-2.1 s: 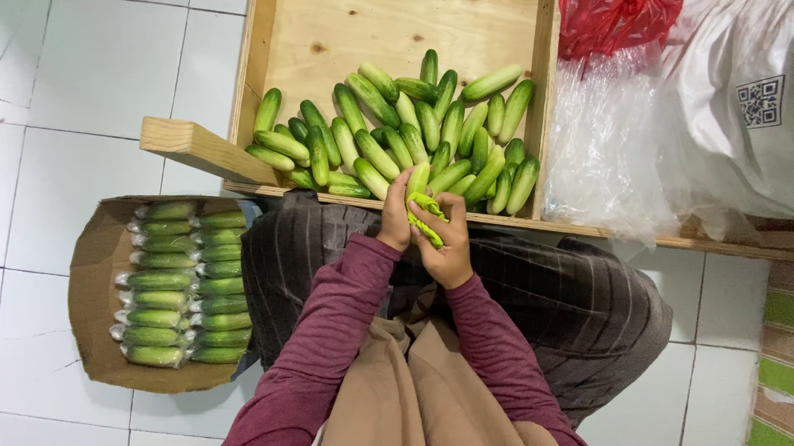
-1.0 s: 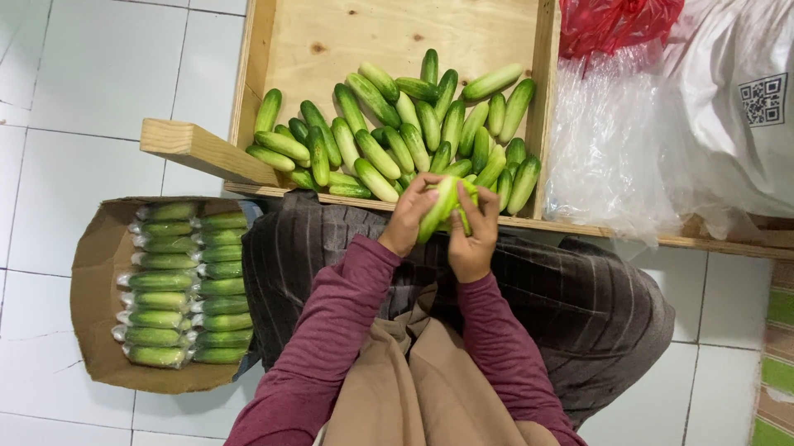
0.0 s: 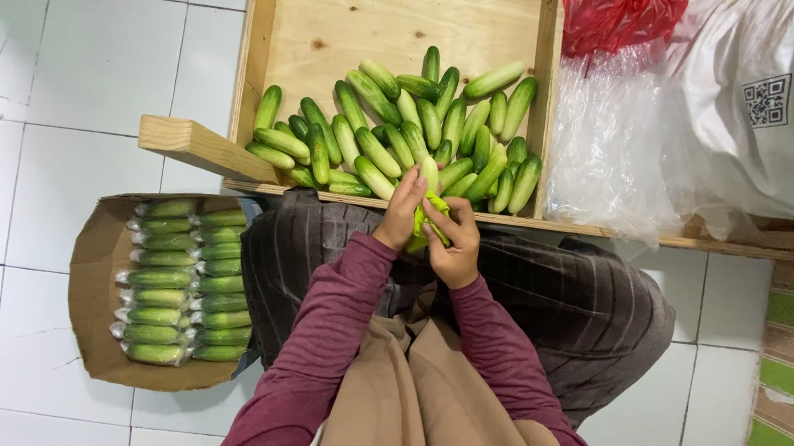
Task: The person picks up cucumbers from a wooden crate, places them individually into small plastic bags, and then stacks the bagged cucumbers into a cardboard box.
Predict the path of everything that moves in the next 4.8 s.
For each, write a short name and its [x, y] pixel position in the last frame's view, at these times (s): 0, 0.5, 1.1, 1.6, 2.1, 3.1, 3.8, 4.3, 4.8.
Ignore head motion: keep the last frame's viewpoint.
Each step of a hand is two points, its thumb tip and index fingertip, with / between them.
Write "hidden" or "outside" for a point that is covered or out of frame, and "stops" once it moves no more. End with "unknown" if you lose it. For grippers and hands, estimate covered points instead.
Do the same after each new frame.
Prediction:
pale green cucumber: [427, 186] [446, 202] [436, 203] [435, 201] [434, 210] [406, 188] [418, 191] [421, 188] [447, 205]
lime green cloth: [431, 218] [466, 205] [452, 209] [446, 213] [452, 207] [422, 225] [424, 221] [429, 219] [468, 201]
left hand: [423, 179]/[438, 165] [449, 198]/[459, 181] [439, 184]/[447, 175] [431, 181]/[435, 189] [436, 188]/[438, 187] [395, 168]/[416, 171] [411, 171]/[421, 172] [418, 172]/[435, 162] [451, 195]/[454, 183]
right hand: [424, 221]/[426, 201] [465, 207]/[475, 184] [449, 209]/[452, 187] [439, 213]/[437, 194] [449, 209]/[452, 189] [413, 225]/[406, 207] [412, 226]/[407, 210] [418, 221]/[414, 208] [466, 200]/[466, 184]

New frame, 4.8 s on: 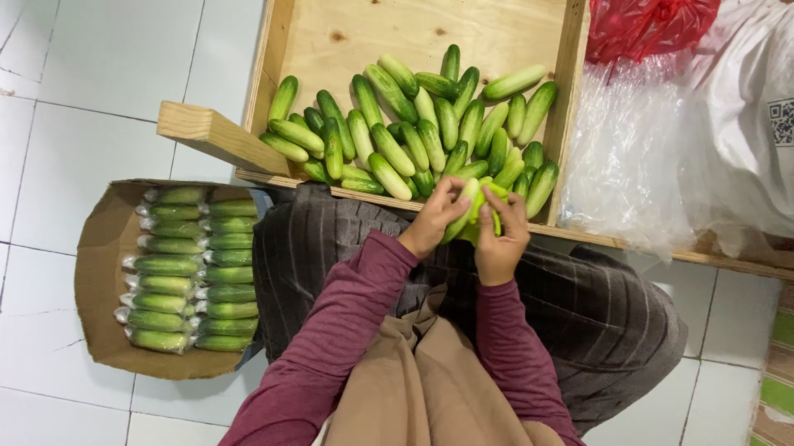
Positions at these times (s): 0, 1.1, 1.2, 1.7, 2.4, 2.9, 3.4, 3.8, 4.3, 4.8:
pale green cucumber: [462, 208] [452, 209] [441, 200] [444, 211] [439, 201] [461, 218] [574, 267] [595, 264] [594, 259] [599, 259]
lime green cloth: [485, 206] [477, 203] [458, 210] [464, 208] [467, 195] [467, 185] [468, 195] stops
left hand: [467, 198]/[470, 186] [461, 190]/[457, 178] [446, 177]/[443, 171] [427, 184]/[443, 184] [433, 167]/[445, 171] [457, 186]/[456, 189] [546, 215]/[550, 226] [573, 229]/[585, 199] [598, 232]/[608, 226] [627, 232]/[630, 226]
right hand: [484, 205]/[485, 188] [474, 203]/[470, 185] [454, 210]/[449, 191] [462, 208]/[454, 192] [471, 188]/[488, 171] [482, 196]/[471, 190] [567, 271]/[573, 251] [593, 269]/[595, 249] [591, 265]/[594, 244] [597, 263]/[596, 243]

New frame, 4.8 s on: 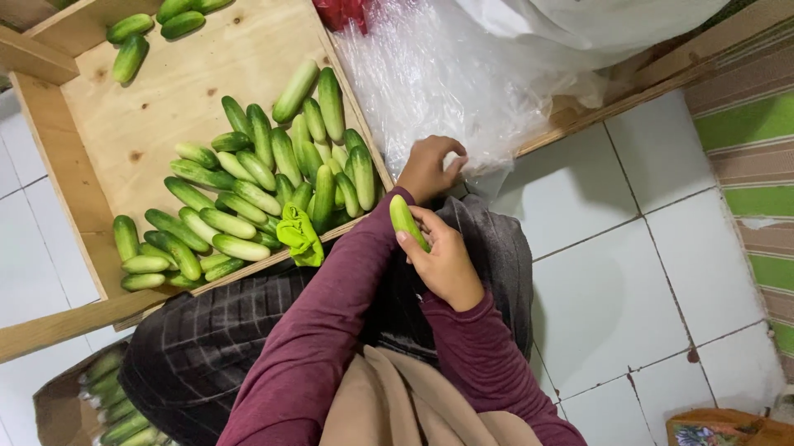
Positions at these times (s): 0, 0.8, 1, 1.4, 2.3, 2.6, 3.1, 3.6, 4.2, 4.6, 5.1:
pale green cucumber: [407, 224] [449, 223] [460, 227] [402, 250] [307, 284] [259, 302] [270, 290] [257, 306] [275, 289] [254, 293] [257, 282]
small clear plastic bag: [478, 167] [343, 134] [356, 212] [326, 256] [269, 291] [280, 294] [273, 316] [261, 324] [274, 287] [247, 228] [224, 226]
left hand: [464, 160]/[463, 153] [311, 143]/[323, 139] [311, 214]/[323, 210] [271, 259]/[264, 232] [262, 276]/[268, 277] [271, 285]/[273, 287] [301, 290]/[282, 268] [274, 307]/[268, 294] [297, 291]/[295, 283] [257, 268]/[258, 263] [259, 251]/[252, 245]
right hand: [402, 232]/[401, 209] [431, 212]/[442, 199] [435, 213]/[452, 210] [358, 249]/[390, 242] [312, 293]/[295, 249] [265, 309]/[248, 289] [246, 311]/[219, 304] [253, 309]/[247, 308] [240, 275]/[247, 272] [282, 302]/[279, 289] [272, 284]/[267, 275]

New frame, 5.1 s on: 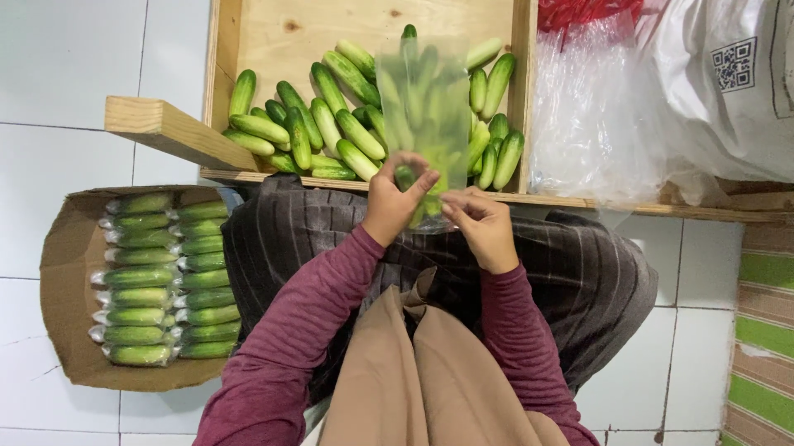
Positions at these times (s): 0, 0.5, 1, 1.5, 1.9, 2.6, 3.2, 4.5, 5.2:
pale green cucumber: [411, 196] [424, 194] [435, 200] [431, 196] [418, 198] [439, 194] [440, 197] [426, 184] [406, 205]
small clear plastic bag: [424, 130] [458, 137] [482, 173] [475, 167] [430, 129] [456, 127] [445, 125] [418, 122] [418, 147]
left hand: [437, 169]/[424, 161] [450, 187]/[436, 180] [464, 211]/[455, 201] [466, 203]/[456, 194] [444, 171]/[437, 172] [444, 181]/[448, 159] [452, 188]/[439, 164] [444, 179]/[436, 162] [405, 162]/[429, 148]
right hand: [439, 203]/[439, 193] [446, 197]/[449, 178] [508, 161]/[511, 153] [595, 138]/[584, 132] [436, 203]/[441, 192] [449, 194]/[457, 190] [448, 199]/[450, 191] [431, 209]/[444, 187] [437, 202]/[437, 183]

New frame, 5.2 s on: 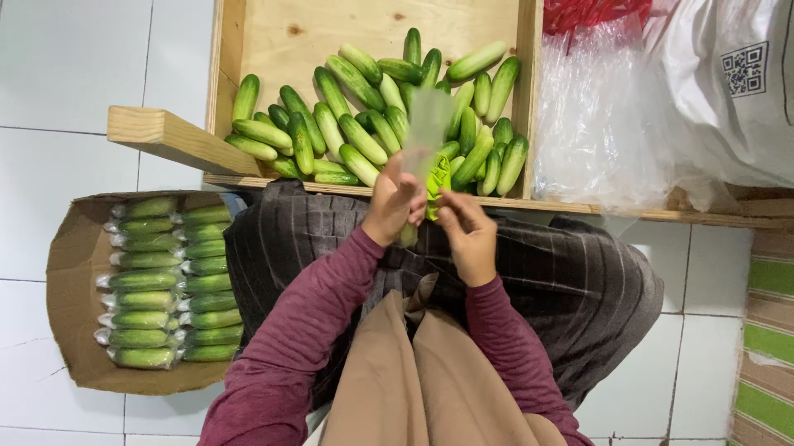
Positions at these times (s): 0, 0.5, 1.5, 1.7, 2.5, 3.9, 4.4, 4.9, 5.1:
pale green cucumber: [408, 213] [434, 218] [435, 225] [434, 222] [464, 237] [429, 217] [436, 223] [438, 226] [443, 217]
small clear plastic bag: [421, 155] [474, 188] [480, 208] [479, 205] [463, 216] [430, 197] [438, 211] [442, 212] [444, 207]
left hand: [407, 171]/[432, 155] [454, 201]/[464, 177] [467, 225]/[456, 227] [464, 217]/[454, 221] [452, 203]/[457, 194] [435, 186]/[433, 182] [442, 197]/[443, 192] [454, 211]/[450, 195] [447, 202]/[441, 193]
right hand: [439, 210]/[440, 191] [458, 174]/[461, 172] [492, 188]/[491, 188] [498, 188]/[495, 187] [493, 185]/[497, 168] [437, 198]/[425, 205] [450, 197]/[448, 198] [458, 196]/[461, 195] [477, 188]/[464, 181]

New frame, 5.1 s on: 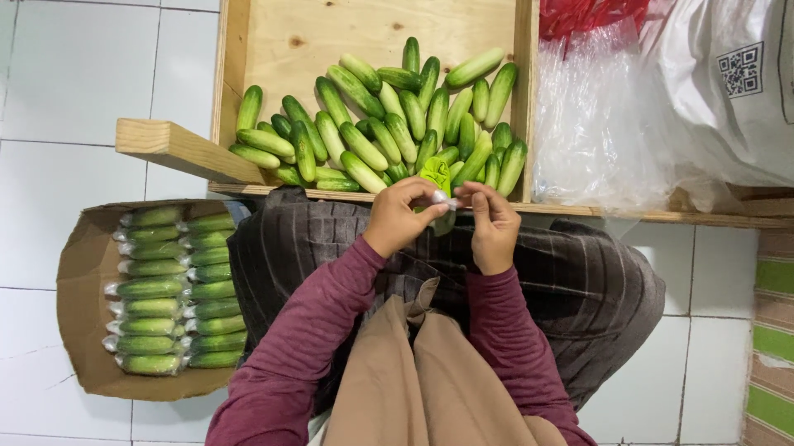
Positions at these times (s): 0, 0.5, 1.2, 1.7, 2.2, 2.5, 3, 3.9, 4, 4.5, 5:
pale green cucumber: [443, 221] [444, 232] [439, 230] [440, 234] [450, 230] [447, 243] [438, 211] [399, 202] [363, 204] [159, 249] [173, 251]
small clear plastic bag: [444, 211] [443, 220] [439, 218] [442, 223] [455, 219] [452, 232] [436, 201] [394, 194] [357, 198] [152, 248] [166, 251]
left hand: [447, 206]/[440, 197] [449, 213]/[442, 207] [437, 197]/[437, 191] [444, 203]/[452, 195] [464, 220]/[464, 189] [465, 222]/[466, 198] [436, 180]/[419, 154] [359, 180]/[357, 165] [306, 193]/[307, 179] [193, 272]/[185, 271] [186, 289]/[155, 277]
right hand: [476, 191]/[463, 185] [450, 208]/[445, 194] [445, 204]/[447, 198] [451, 205]/[451, 194] [473, 193]/[472, 193] [478, 194]/[475, 196] [456, 198]/[441, 193] [411, 209]/[399, 199] [377, 213]/[365, 201] [162, 243]/[169, 235] [178, 253]/[179, 242]

